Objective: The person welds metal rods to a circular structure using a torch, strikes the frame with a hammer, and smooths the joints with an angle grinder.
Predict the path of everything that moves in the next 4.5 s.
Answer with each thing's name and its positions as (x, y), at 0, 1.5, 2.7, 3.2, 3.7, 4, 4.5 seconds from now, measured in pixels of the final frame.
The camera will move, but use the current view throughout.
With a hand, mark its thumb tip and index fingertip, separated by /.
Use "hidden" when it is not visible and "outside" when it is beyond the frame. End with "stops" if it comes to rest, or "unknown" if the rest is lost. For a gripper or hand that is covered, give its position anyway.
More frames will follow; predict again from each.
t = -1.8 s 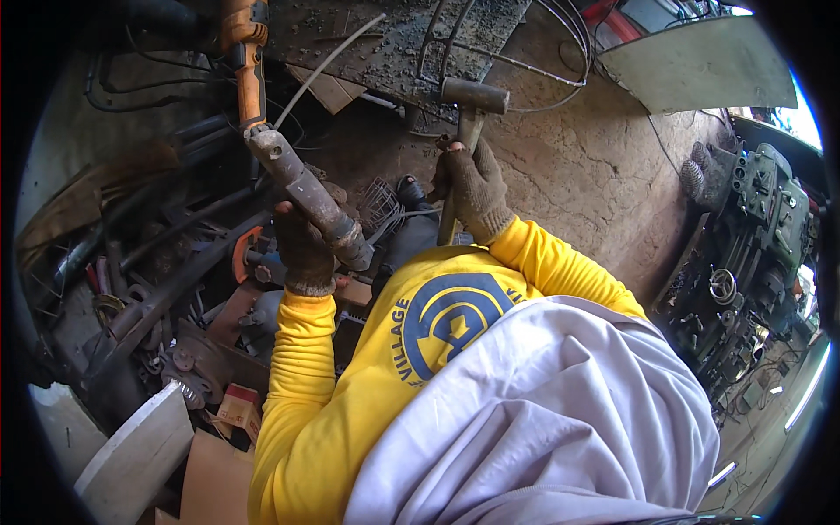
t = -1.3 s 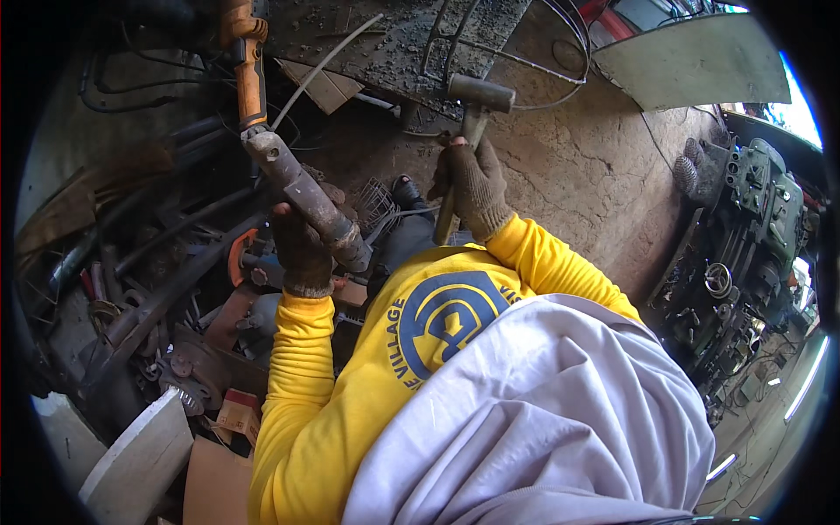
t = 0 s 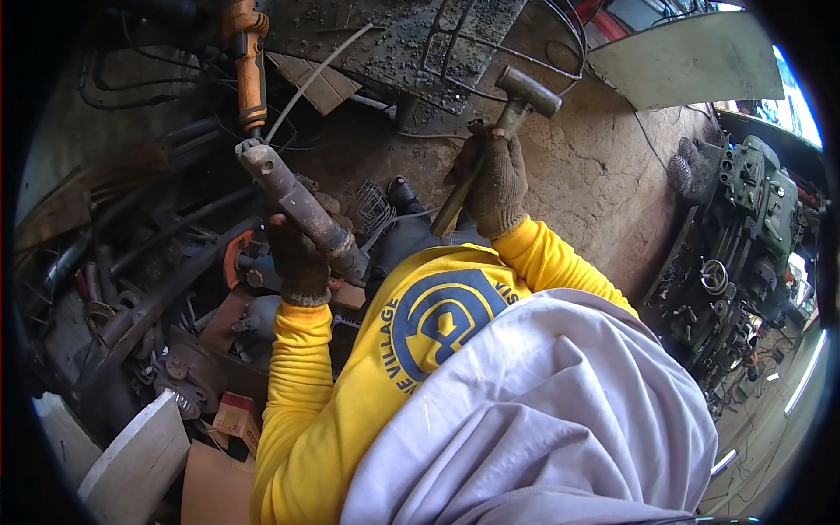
metal hammer: (499, 135) (630, 30) outside stops
welding electrode holder with cable: (299, 207) (302, 202) (676, 39) hidden hidden hidden hidden
left hand: (321, 218)/(300, 198) (297, 217)/(297, 183) (672, 42)/(655, 32) (562, 88)/(556, 81) (551, 50)/(546, 54) (552, 38)/(549, 44) (547, 34)/(545, 40)
right hand: (488, 128)/(467, 128) (623, 31)/(613, 29) (668, 90)/(659, 63) unknown

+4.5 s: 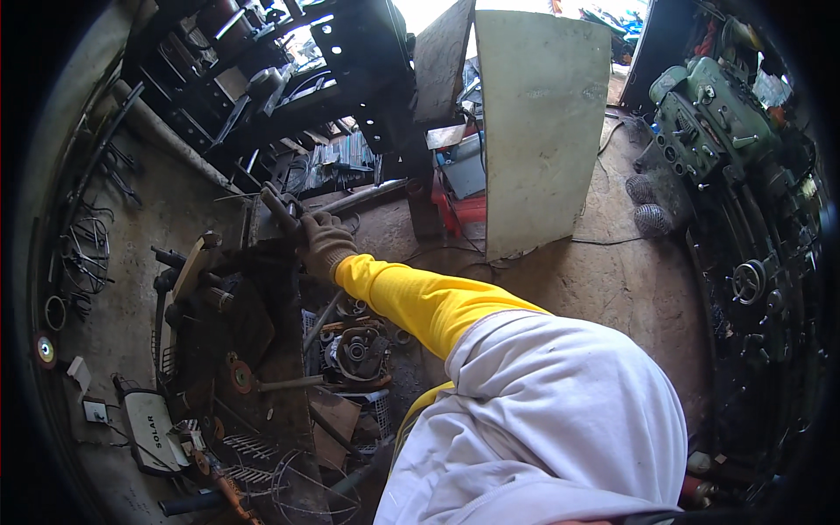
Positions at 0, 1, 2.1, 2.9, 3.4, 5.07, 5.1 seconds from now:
welding electrode holder with cable: (285, 218) (310, 229) (310, 229) (310, 229) (310, 229) hidden hidden
orange angle grinder: (219, 480) (219, 480) (235, 495) (227, 517) outside outside outside
left hand: (369, 426)/(376, 422) (427, 491)/(402, 467) (238, 505)/(220, 506) (230, 509)/(222, 513) outside outside outside
right hand: (300, 250)/(306, 219) (424, 339)/(421, 325) (339, 341)/(326, 336) (437, 366)/(426, 355) outside/(399, 518) outside outside

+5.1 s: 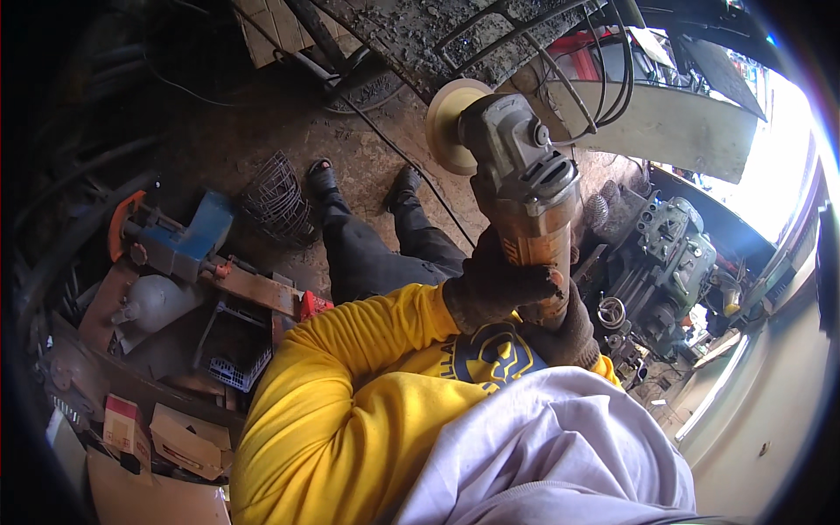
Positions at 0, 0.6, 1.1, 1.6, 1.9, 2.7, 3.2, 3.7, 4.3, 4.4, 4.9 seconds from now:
orange angle grinder: (529, 217) (527, 218) (525, 217) (528, 219) (527, 216) (525, 217) (518, 213) (519, 214) (519, 210) (527, 205) (507, 223)
left hand: (556, 279)/(555, 218) (557, 280)/(552, 216) (554, 280)/(548, 215) (558, 283)/(550, 215) (558, 280)/(552, 215) (549, 281)/(541, 215) (549, 276)/(539, 210) (548, 273)/(534, 208) (553, 272)/(551, 212) (554, 267)/(547, 201) (550, 307)/(544, 231)

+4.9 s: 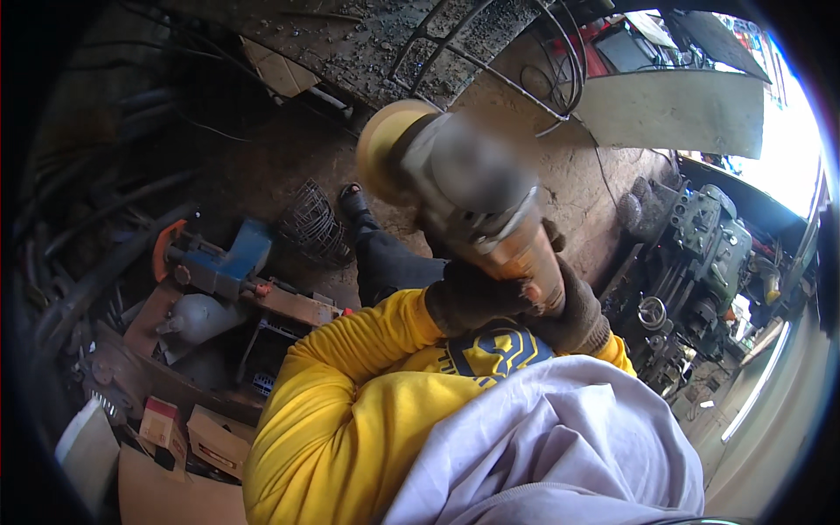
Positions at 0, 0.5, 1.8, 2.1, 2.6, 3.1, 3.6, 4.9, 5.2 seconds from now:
orange angle grinder: (496, 226) (638, 158) (595, 42) (593, 36) (597, 38) (596, 39) (596, 39) outside outside
left hand: (538, 303)/(533, 229) (668, 230)/(654, 164) (634, 52)/(607, 37) (636, 48)/(602, 34) (638, 57)/(606, 40) (638, 51)/(604, 38) (639, 51)/(605, 37) outside (586, 31)/(574, 46)
right hand: (524, 317)/(541, 255) (602, 246)/(609, 202) (648, 98)/(628, 55) (648, 95)/(628, 48) (652, 95)/(635, 57) (651, 98)/(630, 53) (653, 99)/(632, 53) (678, 67)/(661, 44) (677, 63)/(657, 38)

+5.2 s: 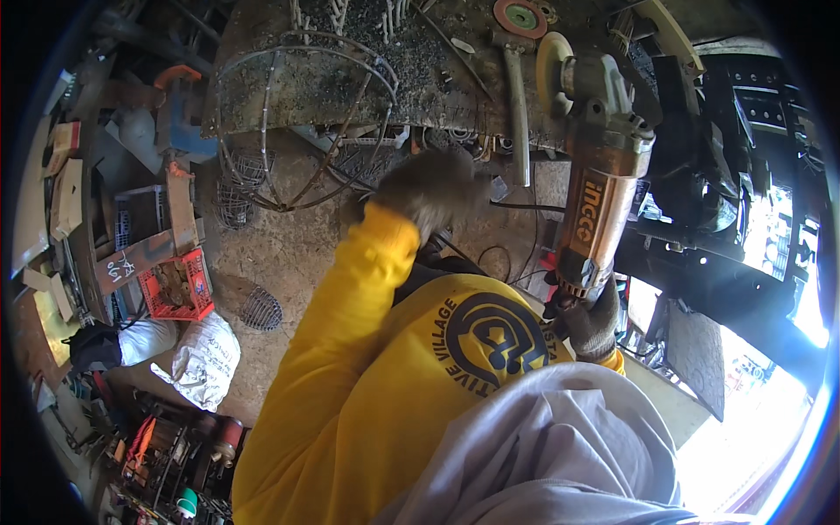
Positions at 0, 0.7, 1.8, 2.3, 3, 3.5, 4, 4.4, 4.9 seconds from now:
orange angle grinder: (600, 188) (495, 215) (494, 210) (492, 211) (494, 210) (494, 210) (491, 203) (493, 200) (546, 192)
left hand: (481, 191)/(458, 199) (529, 273)/(527, 233) (529, 267)/(521, 218) (525, 263)/(521, 217) (522, 257)/(526, 224) (523, 268)/(522, 232) (517, 265)/(517, 234) (521, 250)/(520, 220) (568, 267)/(565, 222)
right hand: (566, 295)/(576, 260) (506, 310)/(530, 245) (509, 301)/(531, 243) (514, 304)/(542, 243) (517, 303)/(540, 240) (515, 302)/(539, 238) (514, 301)/(541, 237) (515, 300)/(543, 239) (538, 302)/(562, 248)

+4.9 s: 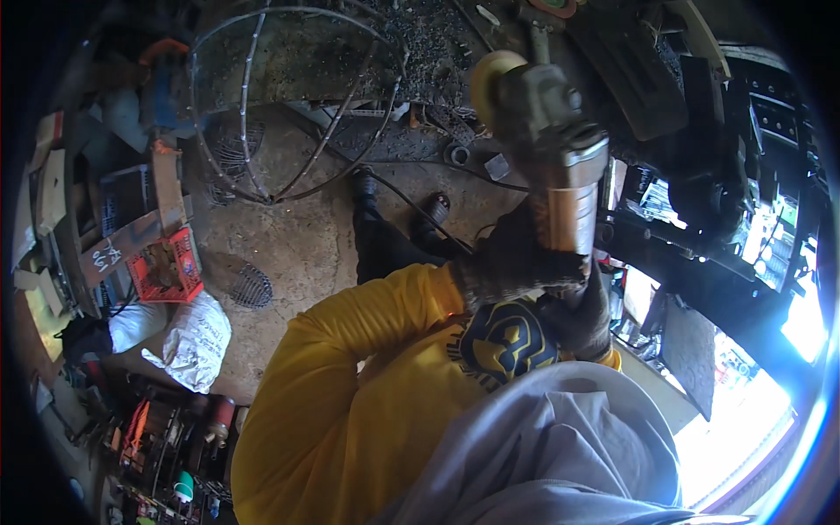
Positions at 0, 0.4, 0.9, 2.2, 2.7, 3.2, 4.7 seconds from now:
orange angle grinder: (562, 184) (621, 167) (594, 147) (568, 112) (562, 82) (559, 58) (577, 67)
dark flat welding shield: (630, 72) (630, 72) (630, 72) (630, 72) (630, 72) (679, 61) (692, 83)
left hand: (584, 272)/(582, 220) (624, 263)/(623, 185) (610, 230)/(586, 168) (480, 209)/(480, 186) (653, 198)/(667, 164) (657, 90)/(669, 71) (414, 267)/(415, 233)
right hand: (545, 300)/(573, 244) (588, 295)/(579, 226) (549, 256)/(560, 227) (561, 223)/(549, 193) (541, 208)/(537, 177) (537, 193)/(527, 170) (573, 158)/(564, 153)

